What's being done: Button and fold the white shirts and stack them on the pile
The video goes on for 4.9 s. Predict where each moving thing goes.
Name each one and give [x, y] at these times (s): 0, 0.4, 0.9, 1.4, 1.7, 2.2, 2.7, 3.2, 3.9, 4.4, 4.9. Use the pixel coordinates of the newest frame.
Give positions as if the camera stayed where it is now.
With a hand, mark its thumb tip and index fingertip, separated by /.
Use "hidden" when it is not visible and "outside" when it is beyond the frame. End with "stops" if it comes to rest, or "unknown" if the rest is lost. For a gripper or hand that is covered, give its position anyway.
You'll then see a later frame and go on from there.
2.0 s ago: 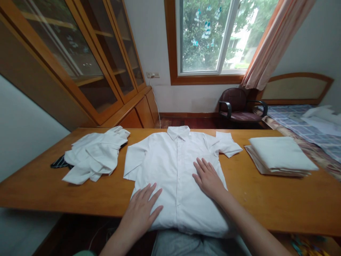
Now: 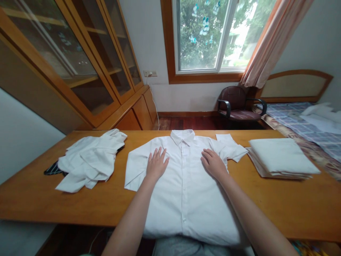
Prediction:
white button-up shirt: [183, 183] [178, 182] [178, 181] [178, 181] [178, 181] [178, 181] [178, 180] [178, 179] [178, 181] [180, 180] [181, 180]
left hand: [168, 158]/[165, 149] [162, 157]/[161, 148] [162, 156]/[160, 148] [162, 156]/[160, 148] [162, 156]/[160, 148] [162, 156]/[160, 149] [162, 156]/[160, 148] [162, 156]/[161, 148] [162, 155]/[161, 148] [165, 151]/[163, 145] [165, 150]/[165, 145]
right hand: [204, 157]/[202, 153] [231, 145]/[232, 143] [231, 151]/[233, 151] [234, 130]/[233, 128] [227, 137]/[226, 134] [230, 141]/[229, 140] unknown

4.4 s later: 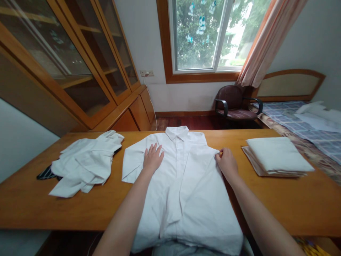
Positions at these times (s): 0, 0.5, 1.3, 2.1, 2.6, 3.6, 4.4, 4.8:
left hand: [162, 152]/[161, 146] [163, 151]/[163, 146] [173, 211]/[179, 192] [145, 186]/[146, 175] [145, 191]/[148, 178] [182, 153]/[185, 148] [188, 143]/[189, 142] [198, 143]/[196, 138]
right hand: [218, 154]/[220, 153] [206, 170]/[203, 168] [194, 172]/[194, 160] [200, 169]/[201, 160] [206, 169]/[203, 162] [221, 157]/[219, 158] [217, 159]/[214, 158] [217, 159]/[216, 160]

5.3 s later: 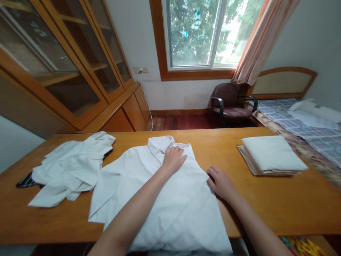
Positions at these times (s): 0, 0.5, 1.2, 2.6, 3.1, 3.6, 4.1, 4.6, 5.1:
white button-up shirt: [165, 197] [167, 197] [168, 197] [169, 196] [174, 195] [178, 190] [180, 185] [185, 184] [184, 185]
left hand: [185, 155]/[184, 150] [190, 150]/[190, 144] [194, 148]/[190, 148] [191, 150]/[193, 141] [182, 162]/[185, 157] [174, 164]/[177, 154] [174, 153]/[179, 147] [184, 180]/[185, 167] [169, 181]/[171, 167]
right hand: [210, 177]/[208, 178] [212, 176]/[210, 178] [212, 177]/[208, 176] [199, 178]/[198, 164] [204, 175]/[203, 162] [186, 178]/[186, 164] [190, 166]/[193, 154] [196, 160]/[200, 150] [203, 156]/[207, 146]

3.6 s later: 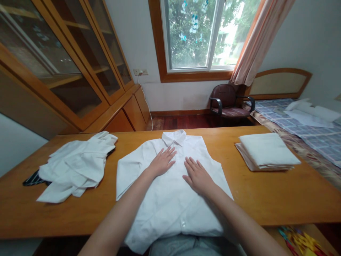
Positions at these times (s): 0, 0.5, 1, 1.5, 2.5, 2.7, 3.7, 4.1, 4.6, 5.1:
white button-up shirt: [178, 184] [181, 180] stops
left hand: [174, 162]/[177, 152] [175, 151]/[179, 146] [185, 176]/[185, 163] [171, 177]/[172, 164] [184, 186]/[184, 171] [177, 189]/[177, 173] [173, 190]/[172, 175] [181, 180]/[180, 167] [179, 180]/[177, 167] [178, 178]/[176, 164]
right hand: [186, 174]/[186, 161] [190, 163]/[193, 151] [196, 158]/[199, 148] [202, 153]/[206, 144] [195, 159]/[198, 149] [198, 156]/[202, 147] [201, 154]/[202, 145] [188, 168]/[188, 157] [206, 155]/[207, 146] [187, 170]/[187, 158]

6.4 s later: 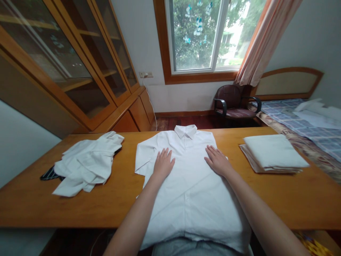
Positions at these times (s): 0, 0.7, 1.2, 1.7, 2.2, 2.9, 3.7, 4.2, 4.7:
left hand: [173, 159]/[171, 151] [168, 159]/[163, 151] [164, 159]/[159, 151] [162, 159]/[158, 151] [191, 178]/[191, 165] [162, 167]/[161, 159] unknown
right hand: [206, 158]/[205, 149] [206, 158]/[205, 149] [199, 166]/[197, 156] [204, 162]/[204, 152] [204, 162]/[204, 153] [205, 163]/[203, 153] [207, 162]/[205, 153] stops

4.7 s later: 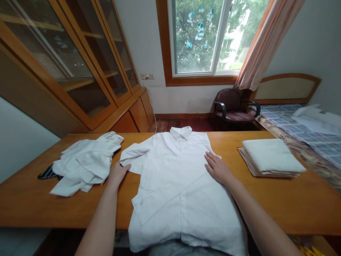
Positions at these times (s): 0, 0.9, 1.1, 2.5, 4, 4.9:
white button-up shirt: [181, 181] [186, 186] [186, 186] [186, 186] [190, 187] [187, 186]
left hand: [129, 164]/[125, 162] [110, 151]/[107, 145] unknown
right hand: [206, 165]/[204, 156] [211, 171]/[207, 164] [210, 171]/[207, 164] [193, 175]/[190, 168] [193, 167]/[191, 158] [231, 189]/[223, 191]

